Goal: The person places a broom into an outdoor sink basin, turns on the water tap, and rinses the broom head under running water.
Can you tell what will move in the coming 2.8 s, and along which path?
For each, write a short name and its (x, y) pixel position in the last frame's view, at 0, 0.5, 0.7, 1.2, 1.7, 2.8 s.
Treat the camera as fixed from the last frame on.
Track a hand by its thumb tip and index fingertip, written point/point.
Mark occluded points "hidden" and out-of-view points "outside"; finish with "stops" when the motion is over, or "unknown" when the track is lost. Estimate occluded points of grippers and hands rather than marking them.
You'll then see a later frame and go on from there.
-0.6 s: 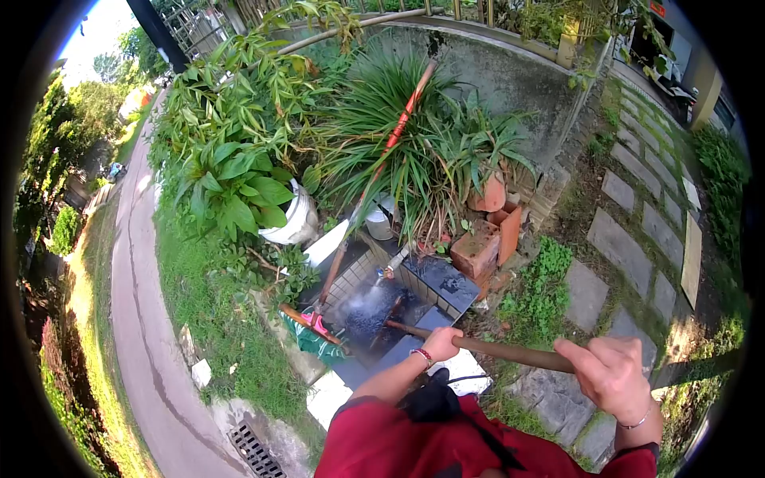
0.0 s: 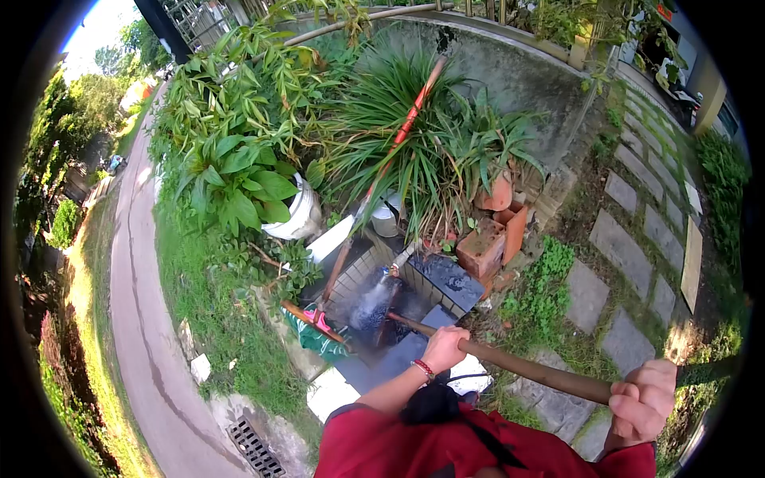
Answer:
black-bristled broom with wooden handle: (488, 354) (474, 345) (468, 338) (480, 329) (516, 375) (485, 416)
left hand: (465, 343)/(462, 344) (462, 341)/(459, 341) (458, 337)/(455, 337) (466, 333)/(462, 333) (489, 372)/(491, 373) (461, 406)/(460, 404)
right hand: (613, 382)/(603, 394) (615, 353)/(602, 365) (606, 335)/(597, 341) (570, 323)/(561, 310) (634, 408)/(635, 403) outside/(564, 475)

